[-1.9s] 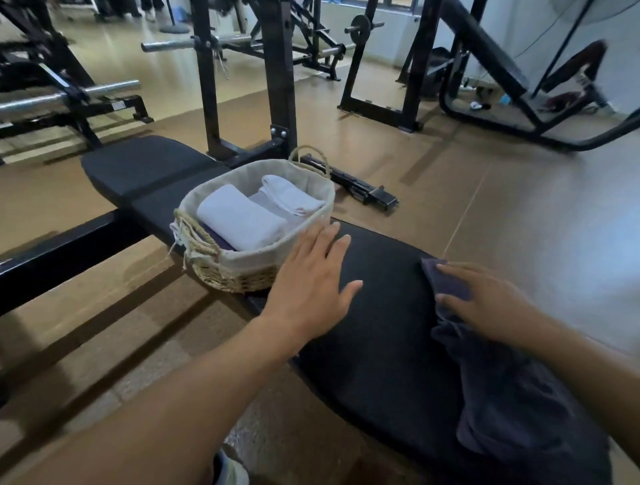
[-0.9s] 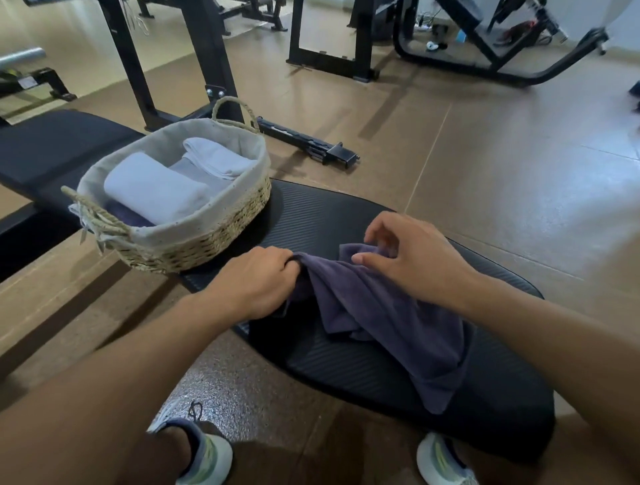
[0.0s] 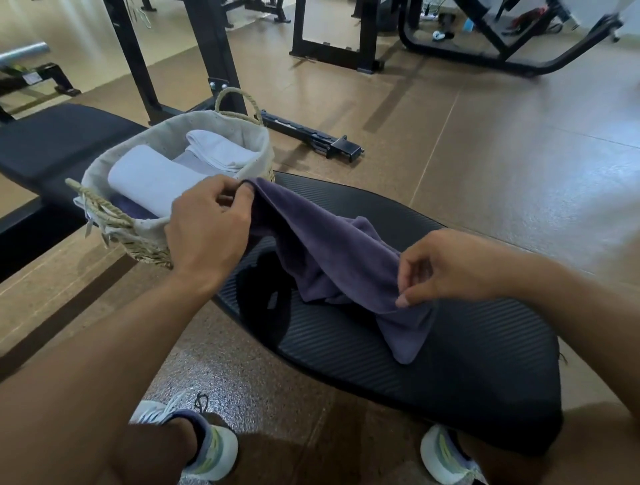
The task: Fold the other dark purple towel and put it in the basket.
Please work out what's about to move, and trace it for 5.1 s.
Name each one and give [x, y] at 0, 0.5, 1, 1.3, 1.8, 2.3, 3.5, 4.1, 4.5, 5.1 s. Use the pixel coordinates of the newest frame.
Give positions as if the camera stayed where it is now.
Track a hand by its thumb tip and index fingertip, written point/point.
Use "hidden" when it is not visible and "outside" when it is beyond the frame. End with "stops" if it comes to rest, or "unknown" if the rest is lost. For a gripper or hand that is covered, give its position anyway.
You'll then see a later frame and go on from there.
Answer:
dark purple towel: [342, 262] [361, 267] [370, 292] [352, 270] [345, 242] [383, 287] [369, 258] [346, 291] [356, 302] [357, 303]
left hand: [246, 179]/[250, 191] [289, 205]/[281, 212] [347, 255]/[350, 239] [319, 224]/[325, 222] [279, 207]/[267, 209] [275, 207]/[265, 208] [261, 216]/[252, 235] [315, 236]/[321, 237] [322, 239]/[333, 241] [328, 240]/[343, 251]
right hand: [397, 304]/[404, 294] [392, 233]/[396, 228] [347, 242]/[348, 238] [369, 246]/[361, 237] [414, 209]/[404, 216] [454, 188]/[452, 190] [402, 193]/[398, 205] [359, 274]/[349, 264] [360, 246]/[348, 252] [345, 243]/[342, 237]

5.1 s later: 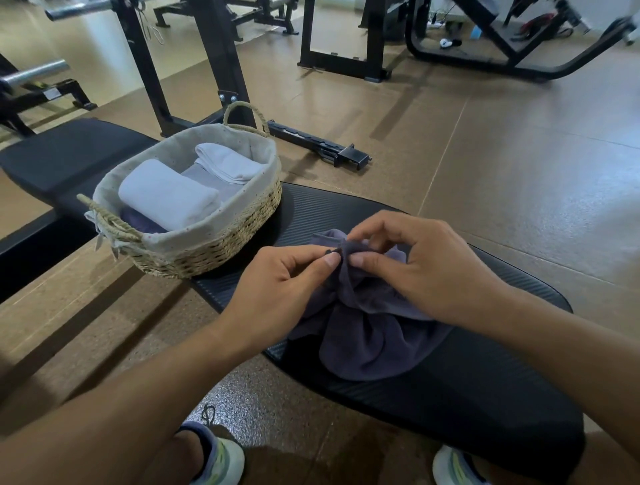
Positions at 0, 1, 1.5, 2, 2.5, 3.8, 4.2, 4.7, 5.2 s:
dark purple towel: [365, 320] [373, 325] [374, 325] [378, 321] [379, 321] [303, 306] [308, 284] [319, 288] [321, 291]
left hand: [334, 255]/[350, 266] [355, 280]/[365, 267] [354, 282]/[364, 274] [357, 295]/[365, 283] [365, 307]/[354, 308] [254, 223]/[259, 230] [245, 202]/[247, 211] [249, 204]/[251, 209] [260, 203]/[263, 203]
right hand: [352, 258]/[349, 252] [347, 275]/[361, 264] [359, 283]/[361, 264] [364, 292]/[366, 279] [369, 296]/[371, 284] [378, 323]/[377, 314] [428, 219]/[430, 217] [435, 253]/[438, 231] [436, 274]/[442, 274]

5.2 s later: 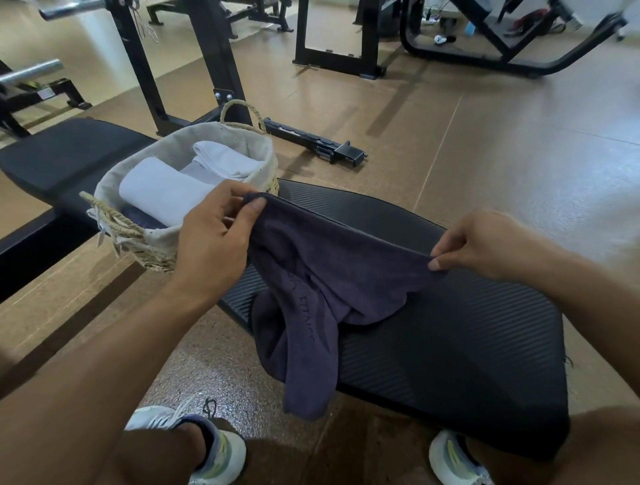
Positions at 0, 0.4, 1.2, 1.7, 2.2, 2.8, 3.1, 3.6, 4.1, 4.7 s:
dark purple towel: [318, 282] [313, 284] [311, 288] [306, 289] [304, 288] [308, 266] [274, 353] [348, 312] [385, 320] [386, 314]
left hand: [258, 198]/[260, 198] [250, 197]/[253, 199] [245, 202]/[249, 206] [235, 202]/[240, 209] [232, 201]/[236, 208] [192, 176]/[203, 188] [194, 224]/[197, 237] [249, 216]/[250, 223] [305, 212]/[299, 213] [330, 214]/[316, 216]
right hand: [428, 265]/[434, 265] [423, 284]/[438, 275] [423, 278]/[422, 272] [417, 289]/[409, 269] [417, 264]/[413, 263] [452, 173]/[460, 172] [439, 271]/[427, 266] [441, 234]/[451, 235] [488, 230]/[485, 232] [410, 219]/[424, 222]

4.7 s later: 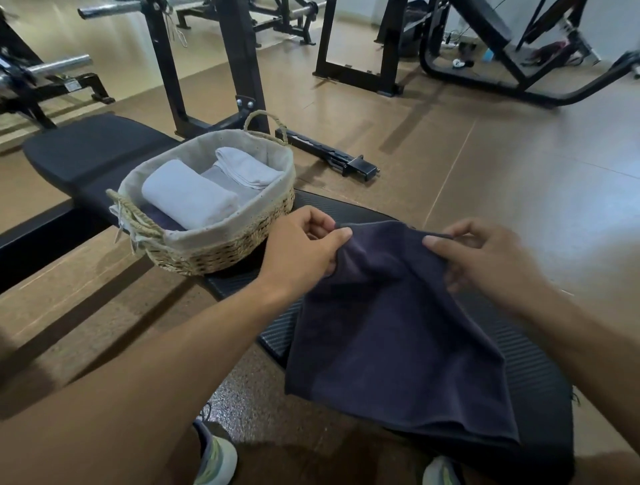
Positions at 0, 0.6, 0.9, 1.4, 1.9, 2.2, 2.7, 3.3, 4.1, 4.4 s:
dark purple towel: [395, 335] [395, 363] [393, 365] [391, 362] [396, 359] [393, 365] [388, 369] [387, 372] stops
left hand: [346, 230]/[333, 231] [366, 281]/[361, 274] [363, 279]/[363, 273] [351, 269]/[354, 254] [362, 282]/[343, 275] [376, 279]/[375, 288] [373, 261]/[373, 288] [371, 269]/[373, 291] [387, 300]/[373, 280] [370, 303]/[367, 265]
right hand: [426, 242]/[440, 246] [369, 270]/[379, 274] [370, 272]/[380, 277] [376, 267]/[387, 265] [396, 271]/[403, 254] [385, 276]/[389, 267] [373, 279]/[382, 273] [374, 281]/[377, 283] [373, 280]/[384, 274] [370, 282]/[370, 277]

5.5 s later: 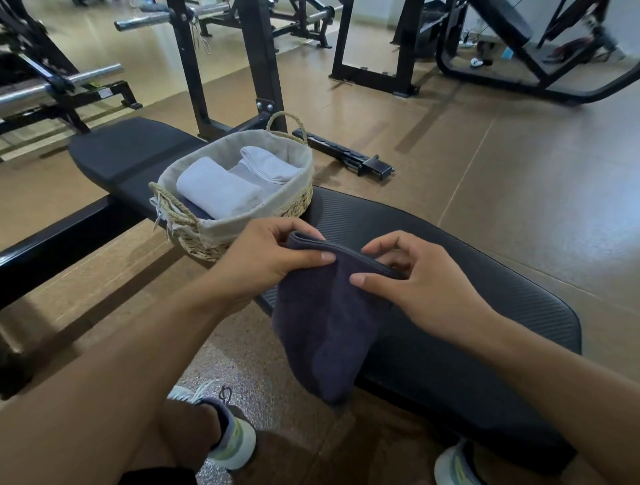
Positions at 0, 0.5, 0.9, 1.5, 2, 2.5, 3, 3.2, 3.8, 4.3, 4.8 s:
dark purple towel: [330, 315] [369, 302] [408, 295] [427, 287] [427, 287] [427, 285] [428, 281] [428, 284] [434, 281] [374, 293] [379, 284]
left hand: [331, 261]/[325, 246] [344, 282]/[333, 276] [346, 242]/[345, 221] [364, 296]/[331, 314] [349, 292]/[334, 326] [361, 312]/[355, 331] [365, 262]/[359, 272] [342, 285]/[337, 270] [384, 323]/[362, 255] [324, 259]/[327, 254] [334, 287]/[329, 250]
right hand: [353, 279]/[364, 259] [434, 236]/[442, 234] [460, 228]/[465, 236] [461, 219]/[467, 232] [466, 222]/[472, 235] [472, 230]/[477, 238] [475, 235]/[484, 243] [477, 233]/[487, 243] [466, 221]/[473, 227] [346, 262]/[336, 261] [394, 277]/[416, 283]

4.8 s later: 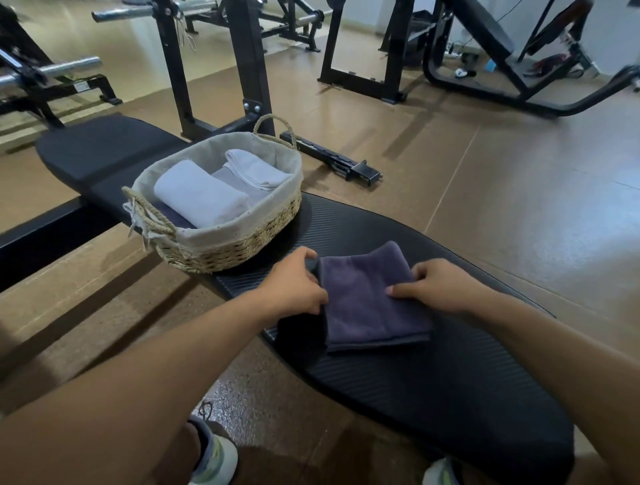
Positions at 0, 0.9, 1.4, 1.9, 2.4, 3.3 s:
dark purple towel: [370, 298] [369, 289] [369, 299] [366, 299] [361, 287] [250, 145]
left hand: [324, 301]/[318, 261] [327, 290]/[329, 265] [326, 286]/[335, 294] [351, 309]/[340, 290] [338, 294]/[329, 277] [227, 184]/[201, 153]
right hand: [386, 291]/[408, 296] [398, 280]/[401, 263] [421, 286]/[398, 299] [381, 296]/[371, 272] [374, 297]/[379, 270] [260, 134]/[252, 136]

